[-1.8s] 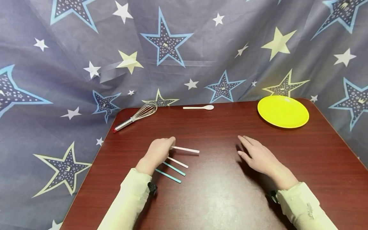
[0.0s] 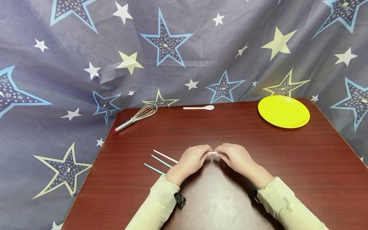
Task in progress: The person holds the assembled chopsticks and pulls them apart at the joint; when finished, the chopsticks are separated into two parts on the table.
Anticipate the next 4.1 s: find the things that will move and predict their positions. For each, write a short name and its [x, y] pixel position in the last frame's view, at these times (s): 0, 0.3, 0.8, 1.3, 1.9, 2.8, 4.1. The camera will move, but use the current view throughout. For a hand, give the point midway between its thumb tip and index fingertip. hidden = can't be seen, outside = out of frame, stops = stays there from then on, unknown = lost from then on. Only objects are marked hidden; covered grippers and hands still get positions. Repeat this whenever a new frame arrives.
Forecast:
pink chopstick tip half: [209, 153] [209, 153] [210, 152] [210, 150] [208, 140] [203, 141] [198, 141]
pink chopstick handle half: [216, 153] [216, 154] [216, 153] [223, 152] [231, 156] [238, 164] [238, 166]
left hand: [207, 153] [210, 154] [210, 153] [207, 150] [202, 140] [197, 141] [180, 150]
right hand: [212, 154] [212, 154] [212, 154] [218, 153] [229, 157] [238, 164] [228, 159]

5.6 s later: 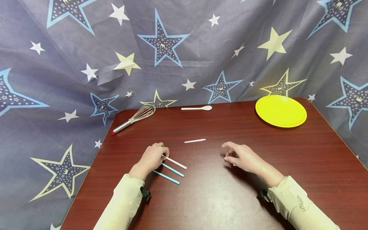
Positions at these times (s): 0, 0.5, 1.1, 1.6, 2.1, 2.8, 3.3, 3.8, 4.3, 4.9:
pink chopstick tip half: hidden hidden hidden [177, 154] [195, 156] [207, 156] hidden hidden hidden [204, 146]
pink chopstick handle half: [178, 164] [179, 161] [182, 159] [193, 154] [208, 156] [213, 156] [213, 156] [212, 155] [214, 156] [228, 149]
left hand: [162, 157] [163, 157] [165, 155] [176, 153] [194, 155] [207, 157] [208, 156] [208, 156] [208, 156] [197, 146]
right hand: [219, 153] [219, 152] [219, 153] [217, 152] [210, 153] [209, 158] [213, 159] [212, 158] [212, 158] [225, 151]

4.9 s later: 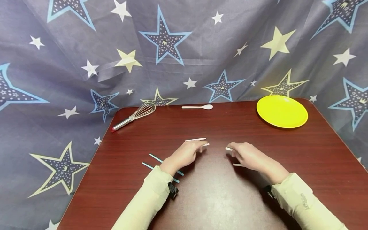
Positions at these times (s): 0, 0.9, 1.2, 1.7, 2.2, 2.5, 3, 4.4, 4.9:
pink chopstick tip half: [205, 145] [199, 141] [200, 141] [200, 141] [200, 140] [200, 140] [200, 140] [195, 141] [195, 141]
pink chopstick handle half: [229, 149] [237, 161] [237, 161] [237, 163] stops
left hand: [198, 145] [193, 141] [194, 141] [193, 141] [192, 141] [193, 141] [193, 140] [166, 154] [160, 162]
right hand: [226, 151] [237, 161] [238, 161] [239, 161] [239, 161] [239, 161] [239, 161] [232, 159] [231, 159]

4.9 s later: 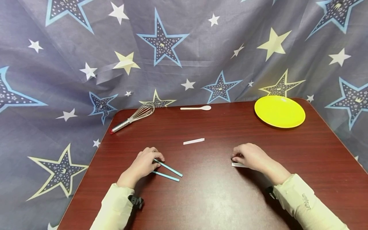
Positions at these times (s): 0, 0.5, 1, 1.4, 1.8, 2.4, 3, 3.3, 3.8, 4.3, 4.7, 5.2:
blue chopstick tip half: [159, 162] [160, 162] [162, 163] [164, 161] [168, 158] [183, 154] [199, 155] [205, 157] [209, 158] [208, 159] [205, 153] [196, 148]
blue chopstick handle half: [174, 171] [173, 170] [175, 168] [178, 164] [183, 159] [197, 153] [210, 155] [214, 156] [211, 158] [210, 159] [217, 153] [227, 150]
left hand: [158, 163] [157, 163] [157, 163] [159, 160] [165, 156] [180, 153] [197, 156] [202, 156] [206, 159] [206, 159] [200, 154] [194, 146]
right hand: [229, 159] [229, 158] [229, 158] [229, 159] [227, 157] [223, 152] [213, 154] [210, 158] [212, 161] [212, 161] [217, 156] [226, 152]

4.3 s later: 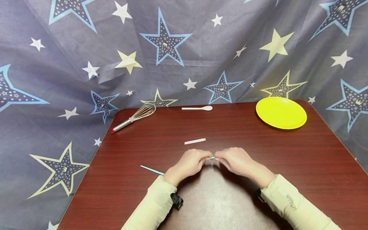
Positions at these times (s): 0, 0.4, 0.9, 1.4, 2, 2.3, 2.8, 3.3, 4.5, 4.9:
blue chopstick tip half: [211, 158] [207, 153] [199, 148] [197, 144] [199, 143] [200, 143] [199, 143] [199, 142] [195, 143] [195, 143]
blue chopstick handle half: [214, 158] [221, 153] [231, 150] [235, 154] [236, 159] [236, 159] [237, 161] stops
left hand: [208, 159] [202, 154] [195, 146] [189, 144] [191, 143] [191, 142] [191, 143] [191, 143] [188, 142] [180, 145]
right hand: [214, 161] [218, 156] [228, 152] [234, 154] [236, 158] [237, 159] [238, 161] [239, 160] [236, 160] [234, 159]

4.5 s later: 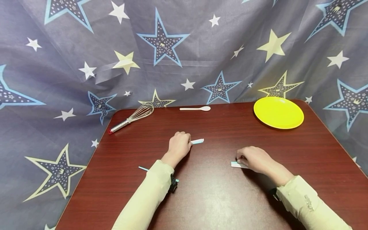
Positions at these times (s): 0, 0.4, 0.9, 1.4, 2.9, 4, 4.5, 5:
blue chopstick: [144, 169] [144, 169] [144, 169] [144, 169] [170, 171] [197, 165] [211, 164] [216, 161]
left hand: [186, 143] [178, 145] [169, 157] [159, 171] [160, 171] [186, 165] [200, 163] [209, 161]
right hand: [235, 161] [233, 159] [230, 158] [229, 157] [228, 156] [224, 157] [217, 158] [212, 163]

